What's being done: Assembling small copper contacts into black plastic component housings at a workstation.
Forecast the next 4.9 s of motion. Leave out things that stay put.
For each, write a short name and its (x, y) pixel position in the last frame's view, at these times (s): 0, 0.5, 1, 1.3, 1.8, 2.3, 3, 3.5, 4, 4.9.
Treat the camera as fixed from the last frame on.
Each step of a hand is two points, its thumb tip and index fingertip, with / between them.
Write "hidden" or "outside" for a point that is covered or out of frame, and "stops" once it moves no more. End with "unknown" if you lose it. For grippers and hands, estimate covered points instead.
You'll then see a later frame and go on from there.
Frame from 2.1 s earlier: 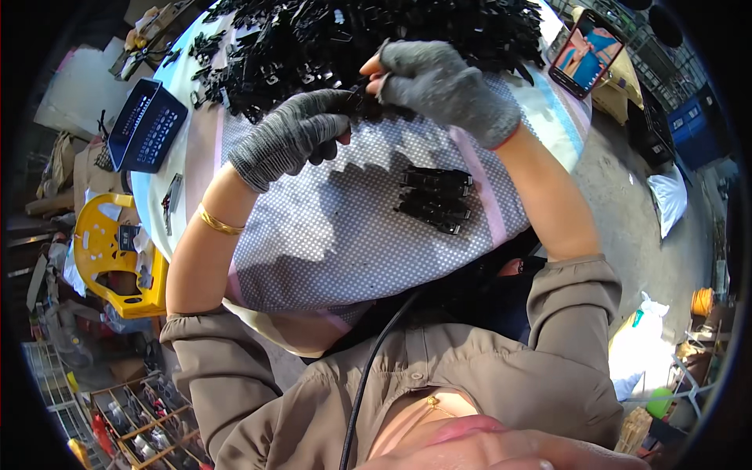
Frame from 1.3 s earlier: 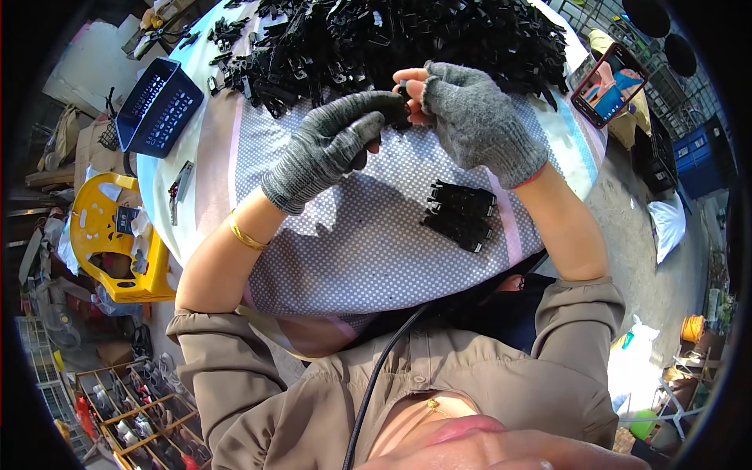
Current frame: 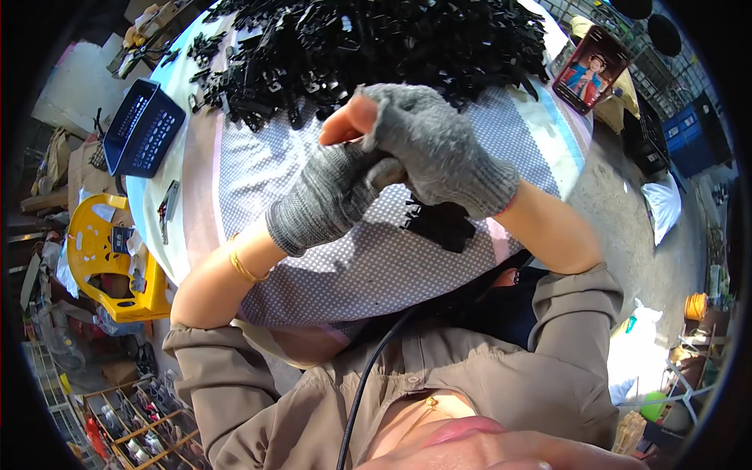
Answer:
black plastic housing: hidden hidden (341, 97) (375, 117) (377, 110) (370, 112) (382, 146) (390, 172) (390, 172) hidden
black plastic housing: hidden hidden hidden hidden hidden hidden hidden hidden (376, 124) (386, 157)
left hand: (397, 165)/(404, 152) (363, 120)/(355, 110) (333, 101)/(345, 100) (362, 134)/(370, 118) (363, 132)/(371, 114) (355, 121)/(360, 115) (386, 163)/(388, 148) (295, 115)/(303, 98) (367, 146)/(376, 129) (407, 174)/(412, 158)
right hand: (367, 109)/(348, 138) (380, 112)/(385, 102) (417, 113)/(410, 97) (409, 88)/(401, 76) (406, 82)/(394, 91) (401, 99)/(389, 99) (406, 79)/(405, 86) (402, 119)/(401, 111) (392, 100)/(384, 105) (382, 104)/(345, 121)

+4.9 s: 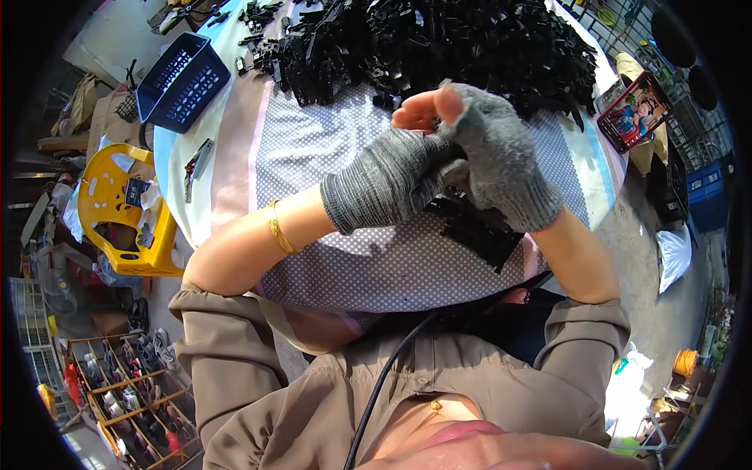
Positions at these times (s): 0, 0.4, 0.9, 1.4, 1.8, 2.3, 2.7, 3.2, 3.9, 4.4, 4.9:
black plastic housing: (439, 157) (442, 174) (442, 174) (442, 174) (442, 174) (442, 174) (442, 174) (442, 174) (442, 174) (442, 174) hidden
black plastic housing: hidden hidden (353, 105) (419, 123) (423, 126) (447, 143) (445, 147) stops
left hand: (456, 178)/(462, 163) (338, 77)/(312, 78) (346, 83)/(341, 69) (407, 137)/(419, 127) (410, 137)/(417, 129) (430, 143)/(431, 148) (460, 173)/(457, 161) (364, 113)/(341, 103) (414, 123)/(415, 115) (414, 122)/(416, 119) (448, 162)/(455, 149)
right hand: (464, 106)/(407, 113) (439, 117)/(448, 115) (445, 107)/(439, 99) (444, 106)/(434, 101) (439, 112)/(433, 115) (460, 75)/(436, 90) (472, 82)/(419, 104) (448, 117)/(450, 103) (454, 92)/(438, 90) (452, 97)/(439, 98) (433, 125)/(403, 114)

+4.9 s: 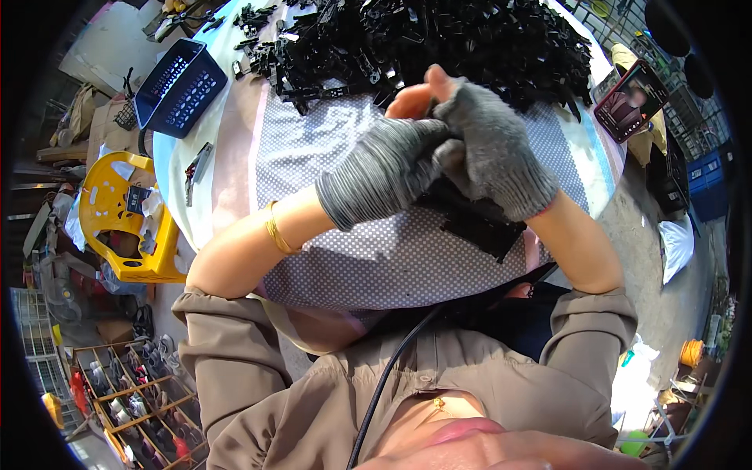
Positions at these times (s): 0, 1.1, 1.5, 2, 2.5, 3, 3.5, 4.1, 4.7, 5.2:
black plastic housing: hidden (378, 77) (421, 108) (421, 106) (421, 111) (420, 106) (420, 108) (420, 115) (424, 109) (420, 115)
left hand: (444, 157)/(452, 144) (373, 94)/(374, 62) (411, 117)/(408, 114) (410, 122)/(413, 117) (409, 126)/(410, 110) (411, 124)/(412, 105) (396, 129)/(416, 105) (411, 125)/(413, 118) (405, 133)/(424, 110) (390, 140)/(416, 114)
right hand: (427, 120)/(398, 111) (444, 93)/(433, 90) (457, 81)/(441, 84) (447, 98)/(438, 95) (448, 100)/(436, 98) (447, 100)/(440, 96) (449, 95)/(437, 93) (446, 104)/(436, 104) (449, 100)/(438, 97) (449, 102)/(435, 106)

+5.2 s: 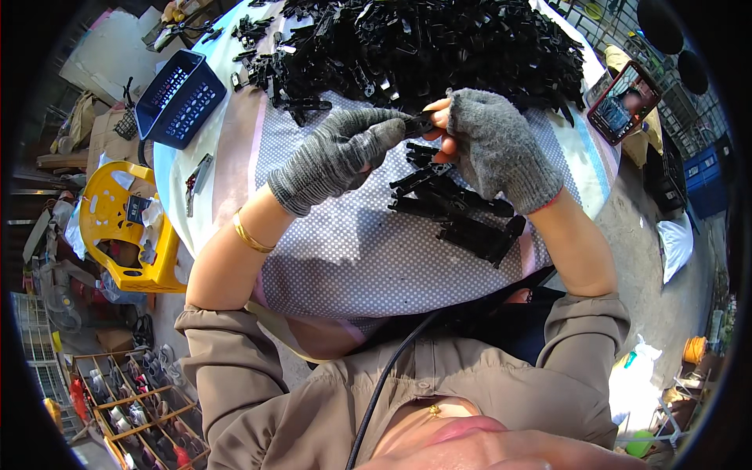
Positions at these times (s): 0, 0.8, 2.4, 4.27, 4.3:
left hand: (386, 150)/(411, 124) (408, 132)/(407, 124) (438, 162)/(445, 151) (410, 132)/(416, 120) (410, 131)/(416, 119)
right hand: (443, 111)/(430, 115) (439, 113)/(430, 113) (431, 136)/(402, 104) (444, 98)/(433, 105) (444, 97)/(433, 105)

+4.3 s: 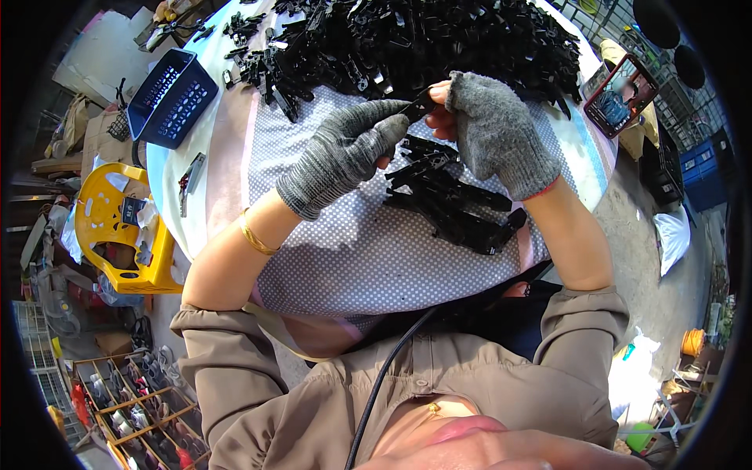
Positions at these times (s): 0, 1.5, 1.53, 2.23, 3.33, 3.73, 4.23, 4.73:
black plastic housing: (416, 108) (461, 169) (469, 188) (423, 235) stops
left hand: (406, 125)/(411, 113) (449, 182)/(457, 161) (448, 190)/(453, 169) (333, 108)/(329, 92) (395, 125)/(399, 128) (436, 156)/(435, 149) (353, 102)/(353, 90) (314, 111)/(316, 100)
right hand: (440, 90)/(428, 98) (464, 70)/(422, 92) (469, 66)/(439, 85) (451, 107)/(445, 105) (435, 109)/(428, 112) (445, 73)/(399, 94) (475, 116)/(501, 120) (443, 122)/(437, 108)

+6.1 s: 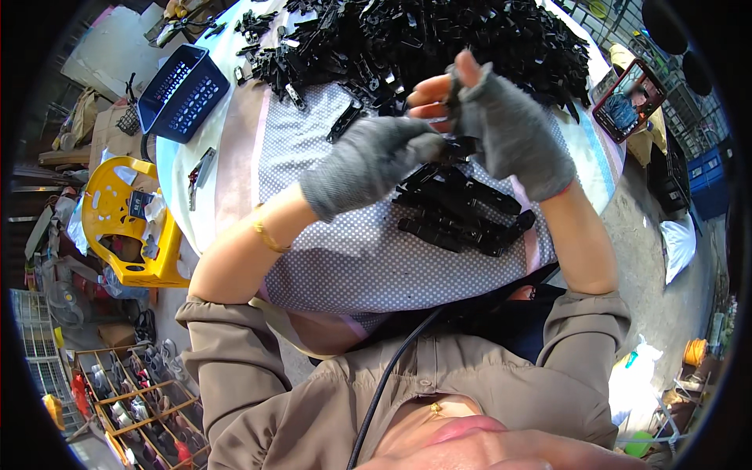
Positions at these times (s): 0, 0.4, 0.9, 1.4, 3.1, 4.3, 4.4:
black plastic housing: (344, 122) (344, 122) (355, 117) (370, 142) hidden hidden hidden
black plastic housing: hidden hidden hidden hidden hidden (377, 104) (396, 101)
left hand: (442, 149)/(442, 144) (464, 188)/(459, 164) (364, 128)/(344, 117) (372, 144)/(368, 132) (448, 148)/(446, 141) (369, 120)/(372, 98) (396, 125)/(401, 106)
right hand: (441, 107)/(424, 109) (488, 73)/(456, 80) (501, 124)/(502, 114) (473, 88)/(465, 91) (436, 113)/(415, 98) (467, 89)/(455, 82) (466, 85)/(453, 81)

